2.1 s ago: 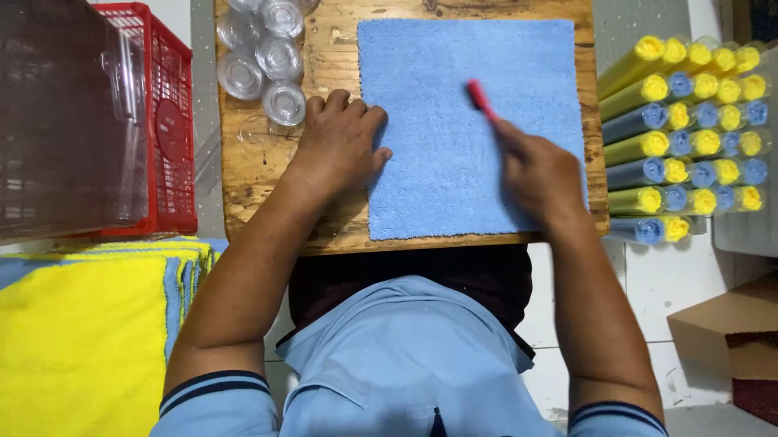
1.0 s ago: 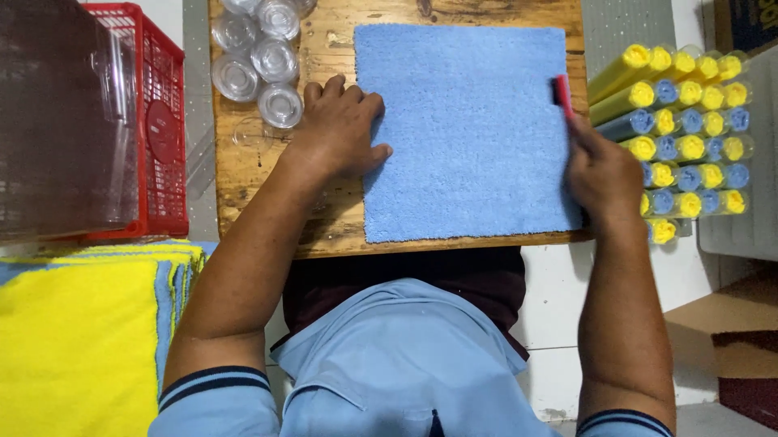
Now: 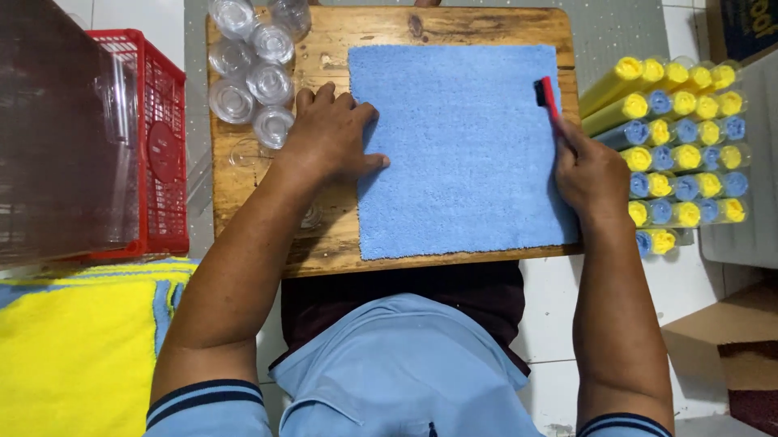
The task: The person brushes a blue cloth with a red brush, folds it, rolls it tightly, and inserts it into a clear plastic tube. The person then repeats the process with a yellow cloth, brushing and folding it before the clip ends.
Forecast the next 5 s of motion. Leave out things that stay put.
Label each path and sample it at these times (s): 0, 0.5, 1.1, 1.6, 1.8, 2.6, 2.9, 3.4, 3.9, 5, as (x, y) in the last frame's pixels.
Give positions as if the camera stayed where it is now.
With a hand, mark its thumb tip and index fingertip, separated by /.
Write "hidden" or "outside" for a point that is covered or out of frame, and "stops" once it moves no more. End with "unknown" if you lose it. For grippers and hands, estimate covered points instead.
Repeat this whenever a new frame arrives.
red brush: (557, 118) (379, 105) (545, 92) (406, 100) (503, 99) (428, 89) (537, 93) (407, 94) (569, 77) (393, 264)
blue cloth: (461, 151) (464, 150) (453, 154) (460, 150) (455, 151) (461, 153) (456, 155) (458, 155) (457, 155) (447, 162)
left hand: (380, 157)/(372, 120) (385, 154)/(366, 113) (391, 150)/(367, 111) (395, 154)/(369, 101) (395, 153)/(371, 102) (398, 143)/(372, 94) (397, 141)/(371, 94) (400, 132)/(372, 75) (400, 130)/(375, 79) (377, 290)/(358, 259)
right hand: (564, 148)/(555, 121) (405, 136)/(381, 108) (552, 130)/(545, 94) (421, 122)/(404, 102) (517, 128)/(505, 101) (446, 112)/(430, 95) (547, 118)/(541, 95) (425, 116)/(408, 95) (577, 99)/(573, 80) (414, 283)/(397, 266)

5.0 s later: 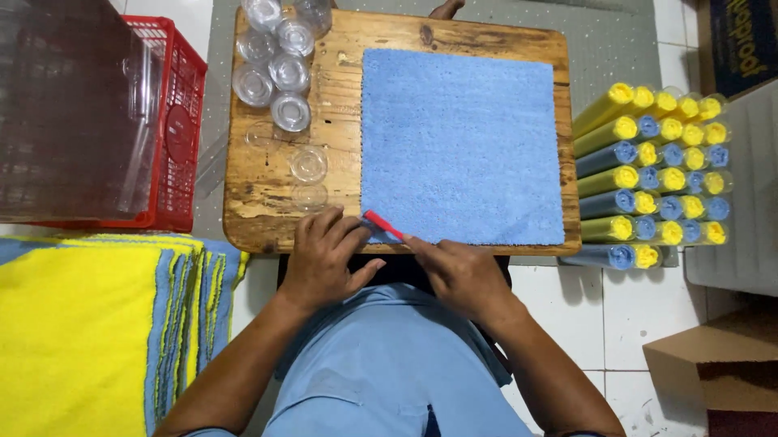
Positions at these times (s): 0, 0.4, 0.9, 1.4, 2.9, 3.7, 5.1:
red brush: (402, 237) (482, 244) (500, 206) (421, 187) (450, 147) (463, 71) (486, 161)
blue cloth: (461, 148) (453, 150) (453, 141) (455, 125) (449, 124) (457, 129) (454, 135)
left hand: (384, 261)/(369, 231) (384, 261)/(369, 233) (387, 262)/(376, 230) (386, 251)/(377, 225) (410, 263)/(406, 233) (427, 264)/(428, 232) (457, 270)/(460, 236)
right hand: (420, 256)/(406, 240) (498, 271)/(480, 245) (510, 227)/(503, 205) (446, 190)/(421, 181) (479, 149)/(457, 141) (482, 79)/(470, 72) (508, 162)/(491, 161)

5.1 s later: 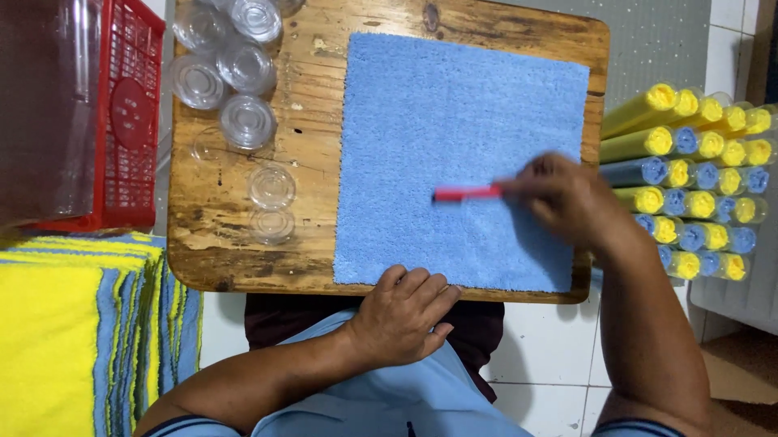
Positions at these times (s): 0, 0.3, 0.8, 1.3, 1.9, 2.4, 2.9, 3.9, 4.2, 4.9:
red brush: (496, 191) (512, 58) (511, 244) (545, 55) (555, 140) (569, 197) (579, 120) (601, 80) (598, 157) (622, 71)
left hand: (447, 324)/(455, 286) (449, 323)/(462, 281) (464, 322)/(469, 272) (466, 324)/(473, 275) (483, 321)/(492, 276) (497, 321)/(506, 277) (498, 320)/(508, 278) (508, 326)/(521, 279) (523, 328)/(532, 275) (522, 323)/(537, 275)
right hand: (522, 195)/(502, 191) (525, 68)/(521, 56) (536, 252)/(511, 240) (554, 65)/(551, 53) (566, 147)/(556, 143) (588, 202)/(569, 199) (591, 129)/(580, 120) (598, 86)/(602, 83) (623, 173)/(601, 167) (624, 78)/(622, 69)

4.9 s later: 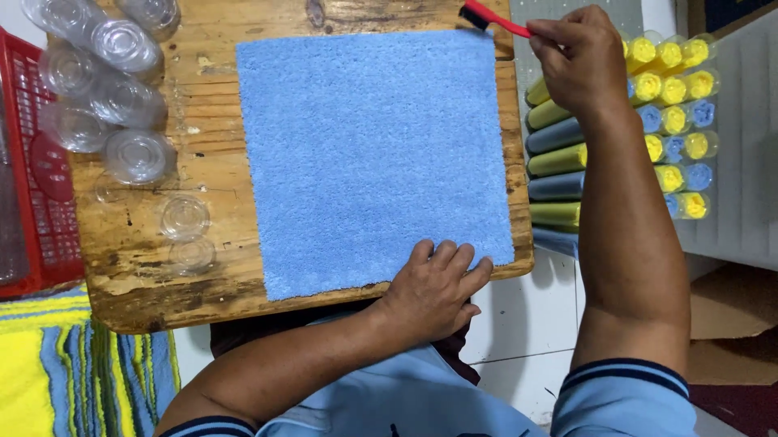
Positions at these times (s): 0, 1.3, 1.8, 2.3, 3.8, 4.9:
red brush: (525, 33) (399, 140) (159, 291) (183, 251) stops
blue cloth: (376, 161) (366, 172) (356, 197) (375, 184) (361, 165) (397, 119)
left hand: (479, 307)/(484, 257) (426, 349)/(428, 311) (282, 321)/(266, 299) (317, 299)/(311, 266) (265, 240)/(258, 247) (285, 78)/(276, 70)
right hand: (537, 38)/(533, 29) (449, 155)/(445, 160) (245, 294)/(240, 254) (463, 273)/(464, 257) (520, 203)/(518, 199) (489, 71)/(498, 68)

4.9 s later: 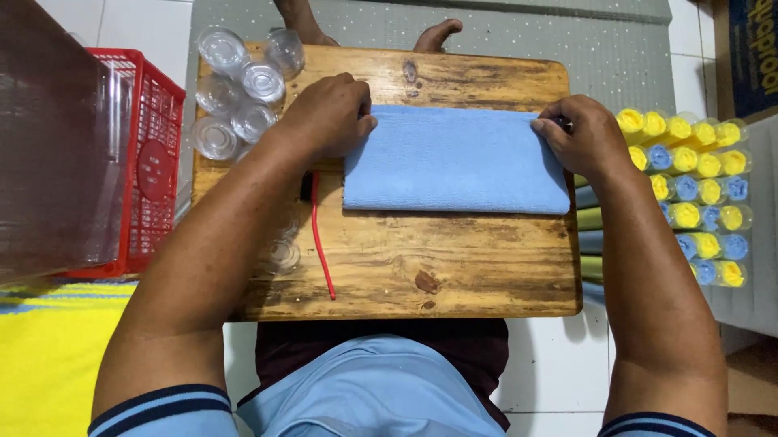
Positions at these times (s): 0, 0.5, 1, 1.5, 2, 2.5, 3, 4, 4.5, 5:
blue cloth: (456, 160) (455, 165) (451, 165) (441, 198) (453, 201) (449, 198) (454, 188) (456, 185) (451, 152) (445, 149)
left hand: (368, 120)/(361, 113) (369, 125)/(365, 118) (352, 113)/(353, 105) (472, 72)/(469, 63) (498, 103)/(508, 79) (502, 186)/(499, 152) (511, 243)/(515, 240) (485, 208)/(519, 217) (420, 179)/(416, 130) (442, 182)/(450, 157)
right hand: (539, 126)/(548, 124) (541, 128)/(545, 128) (585, 185)/(584, 182) (489, 278)/(485, 260) (491, 294)/(498, 268) (500, 297)/(494, 289) (485, 314)/(488, 300) (507, 267)/(491, 251) (487, 146)/(476, 128) (481, 151)/(480, 140)

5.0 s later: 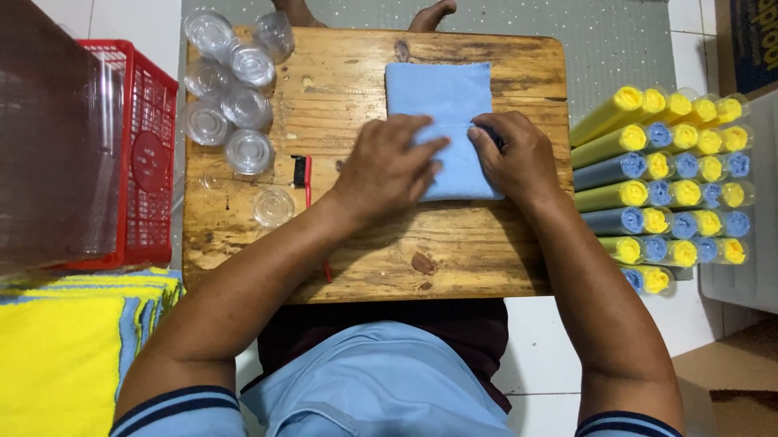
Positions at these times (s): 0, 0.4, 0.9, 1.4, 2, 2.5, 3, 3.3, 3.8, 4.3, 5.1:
blue cloth: (442, 131) (443, 128) (443, 128) (457, 127) (429, 108) (429, 108) (429, 108) (429, 108) (429, 108) (429, 108) (467, 122)
clear plastic tube: hidden hidden hidden hidden hidden hidden hidden hidden (252, 213) (375, 179) (379, 213)
left hand: (439, 164)/(447, 138) (437, 191)/(440, 145) (443, 192)/(436, 139) (458, 192)/(453, 142) outside outside unknown
right hand: (479, 133)/(477, 121) (446, 166)/(447, 133) (457, 170)/(474, 130) (477, 170)/(489, 133) (218, 195)/(175, 173) outside outside outside (268, 283)/(225, 284) (374, 259)/(357, 224) (479, 85)/(483, 62)

